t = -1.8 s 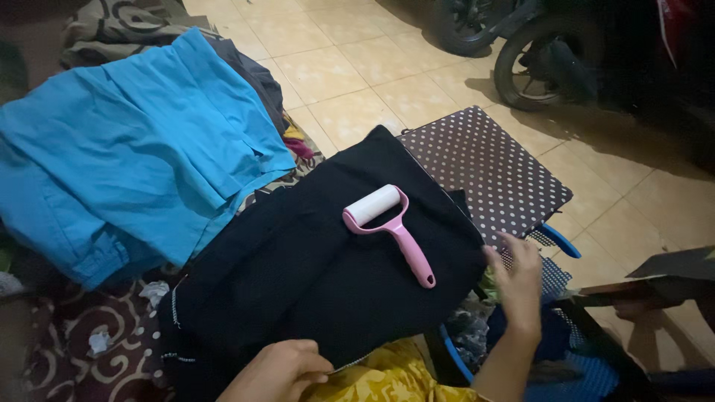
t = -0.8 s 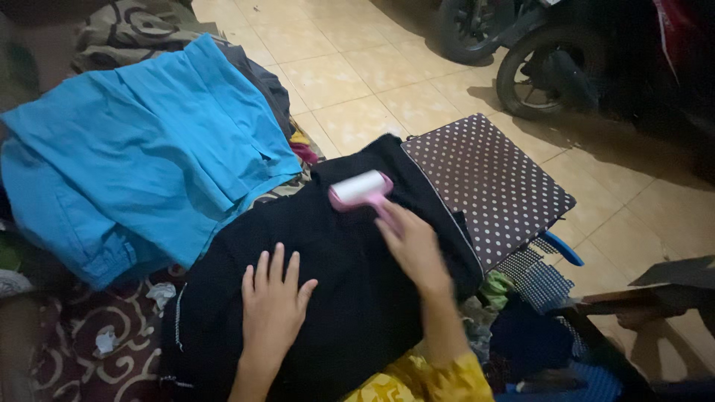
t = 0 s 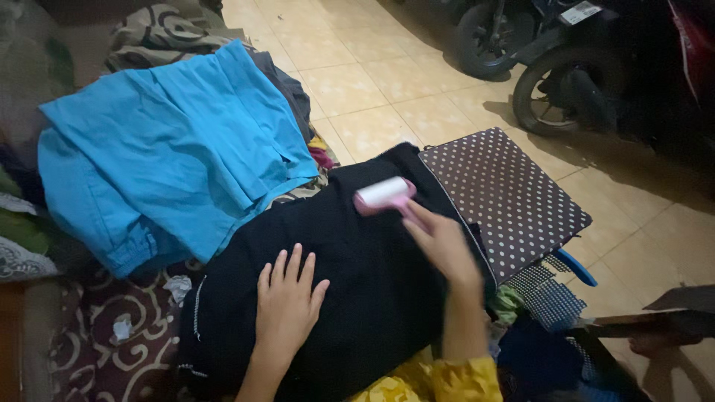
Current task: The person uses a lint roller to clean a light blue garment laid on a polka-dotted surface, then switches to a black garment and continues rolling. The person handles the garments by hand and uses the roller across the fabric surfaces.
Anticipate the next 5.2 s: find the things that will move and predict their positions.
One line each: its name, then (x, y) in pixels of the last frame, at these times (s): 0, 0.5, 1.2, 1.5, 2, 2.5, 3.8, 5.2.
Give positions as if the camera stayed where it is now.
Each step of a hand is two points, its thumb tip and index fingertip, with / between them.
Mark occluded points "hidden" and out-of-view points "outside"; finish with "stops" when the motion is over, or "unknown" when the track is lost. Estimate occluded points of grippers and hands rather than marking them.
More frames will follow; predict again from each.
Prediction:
pink lint roller: (393, 201) (451, 268) (426, 242) (414, 228) (435, 253) (387, 201) (418, 237) (442, 265)
right hand: (407, 227)/(411, 204) (470, 287)/(470, 265) (444, 268)/(446, 246) (431, 253)/(434, 231) (452, 270)/(449, 248) (401, 227)/(404, 205) (441, 261)/(440, 243) (458, 276)/(458, 261)

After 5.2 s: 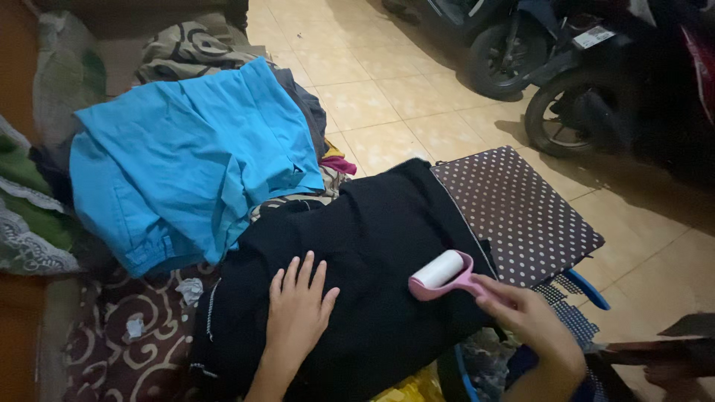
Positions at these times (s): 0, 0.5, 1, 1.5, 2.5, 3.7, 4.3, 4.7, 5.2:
pink lint roller: (454, 279) (400, 217) (423, 244) (434, 256) (437, 259) (398, 223) (398, 220) (438, 268) (395, 221)
left hand: (336, 290)/(322, 262) (337, 290)/(324, 262) (337, 289)/(324, 262) (336, 289)/(323, 260) (337, 285)/(324, 257) (335, 284)/(321, 256) (338, 284)/(325, 256) (336, 284)/(323, 256) (319, 286)/(298, 252)
right hand: (470, 291)/(470, 276) (415, 242)/(417, 221) (441, 270)/(441, 251) (458, 282)/(456, 264) (460, 280)/(459, 263) (416, 249)/(417, 230) (413, 247)/(415, 225) (459, 282)/(459, 266) (414, 253)/(420, 227)

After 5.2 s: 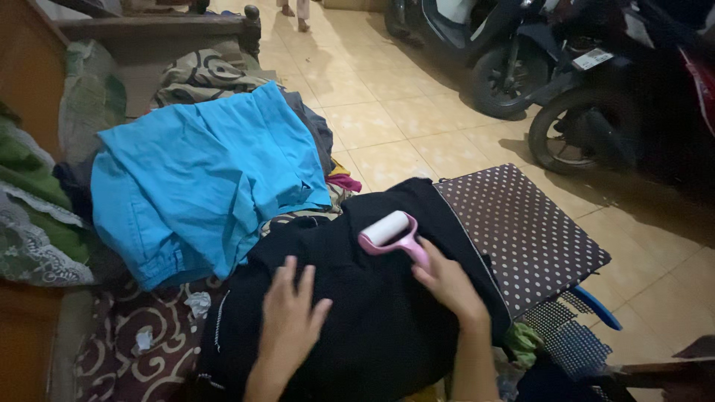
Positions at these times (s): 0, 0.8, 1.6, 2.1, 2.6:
pink lint roller: (398, 238) (501, 237) (319, 295) (333, 295) (388, 296)
black garment: (355, 299) (367, 307) (386, 309) (381, 305) (356, 307)
left hand: (323, 302)/(303, 269) (238, 319)/(236, 309) (270, 335)/(260, 308) (255, 326)/(243, 307) (240, 326)/(229, 308)
right hand: (417, 269)/(422, 243) (506, 279)/(515, 267) (355, 320)/(342, 294) (370, 306)/(351, 286) (413, 303)/(396, 285)

